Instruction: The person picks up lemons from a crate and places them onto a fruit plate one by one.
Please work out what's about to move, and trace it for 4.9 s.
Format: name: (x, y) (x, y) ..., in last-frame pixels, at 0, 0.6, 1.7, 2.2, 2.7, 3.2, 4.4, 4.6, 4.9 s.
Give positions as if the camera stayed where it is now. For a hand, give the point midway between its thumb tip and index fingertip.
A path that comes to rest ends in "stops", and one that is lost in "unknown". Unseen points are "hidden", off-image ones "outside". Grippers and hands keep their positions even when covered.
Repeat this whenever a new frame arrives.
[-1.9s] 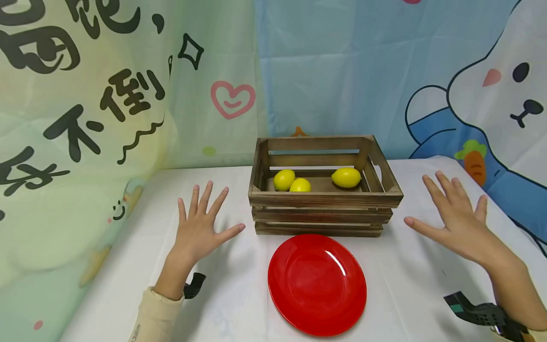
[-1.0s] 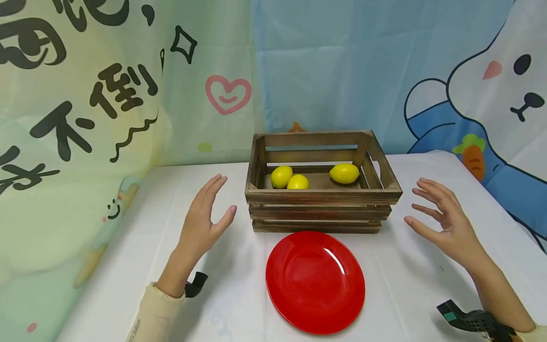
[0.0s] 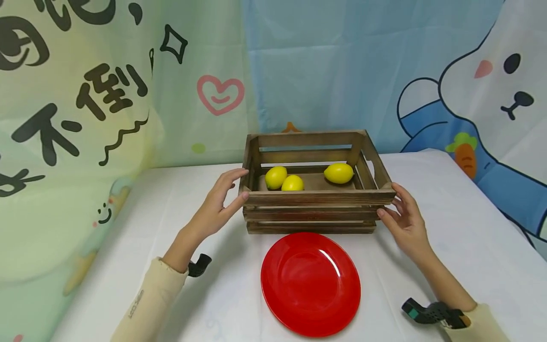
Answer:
left hand: (260, 184) (269, 188) (292, 172) (293, 168) (297, 168) (299, 163) (306, 188) stops

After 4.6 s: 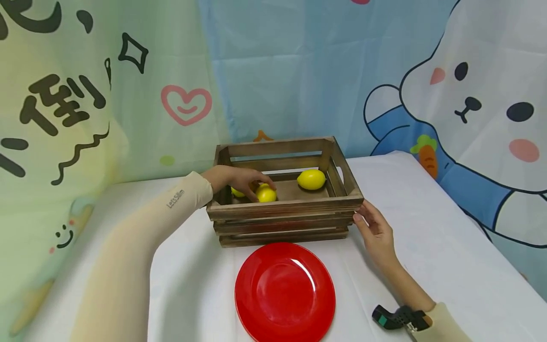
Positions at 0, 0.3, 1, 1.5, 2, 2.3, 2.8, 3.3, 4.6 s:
yellow lemon: (266, 195) (263, 195) (261, 196) (258, 198) (256, 199) (254, 200) (256, 198) (261, 195) (266, 177)
left hand: (278, 195) (276, 197) (273, 199) (272, 200) (269, 201) (267, 203) (269, 203) (276, 202) (287, 179)

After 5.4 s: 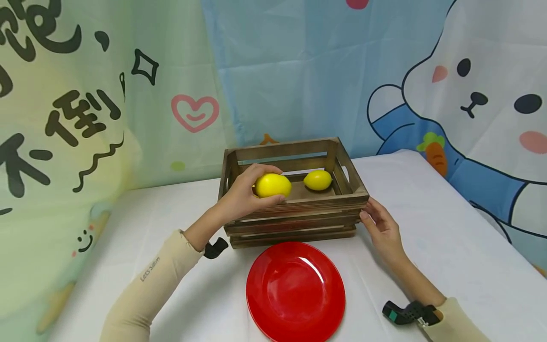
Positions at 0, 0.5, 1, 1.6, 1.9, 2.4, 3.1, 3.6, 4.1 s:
yellow lemon: (273, 186) (280, 200) (291, 237) (302, 299) (303, 308) (302, 317) (303, 317) (305, 310) (307, 302)
left hand: (292, 186) (298, 201) (310, 238) (322, 298) (322, 310) (321, 319) (323, 317) (322, 312) (323, 307)

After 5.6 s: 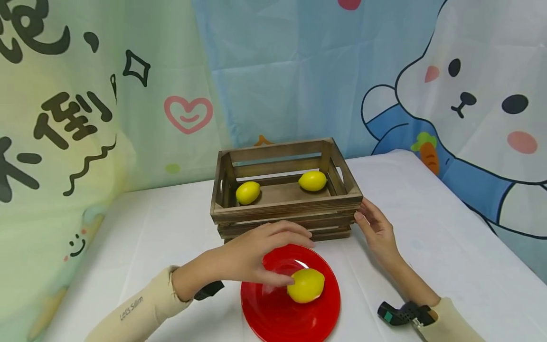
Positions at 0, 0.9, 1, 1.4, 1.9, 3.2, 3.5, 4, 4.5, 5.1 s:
yellow lemon: (312, 181) (312, 181) (312, 181) (312, 181) (312, 181) (312, 181) (312, 181) (315, 183) (313, 189) (309, 192)
left hand: (312, 260) (319, 180) (318, 172) (322, 146) (330, 129) (340, 164) (336, 170) (333, 181) (328, 188) (326, 193)

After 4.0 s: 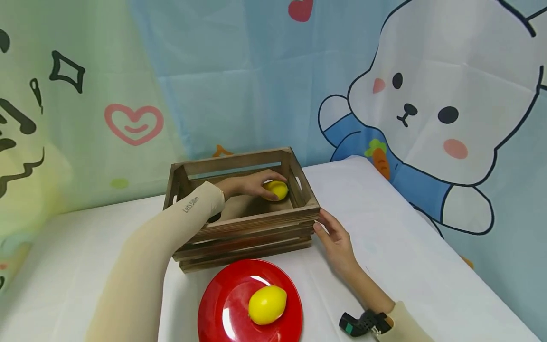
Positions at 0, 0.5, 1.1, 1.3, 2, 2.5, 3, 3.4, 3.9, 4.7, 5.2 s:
yellow lemon: (275, 191) (274, 197) (270, 200) (270, 198) (273, 189) (276, 177) (271, 169) (268, 157) (262, 162) (257, 181) (257, 205)
left hand: (292, 189) (289, 196) (286, 201) (285, 201) (289, 192) (293, 183) (291, 175) (288, 164) (283, 168) (279, 186) (281, 211)

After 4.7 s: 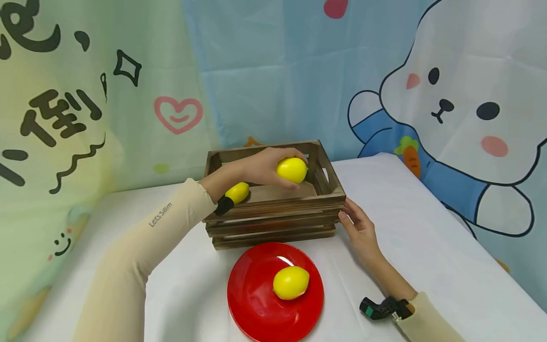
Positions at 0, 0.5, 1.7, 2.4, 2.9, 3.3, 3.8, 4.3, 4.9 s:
yellow lemon: (291, 170) (292, 191) (286, 260) (279, 277) (271, 265) (267, 268) (266, 268) (265, 265) (265, 260)
left hand: (311, 176) (314, 198) (304, 262) (299, 278) (292, 265) (287, 269) (286, 271) (288, 266) (291, 261)

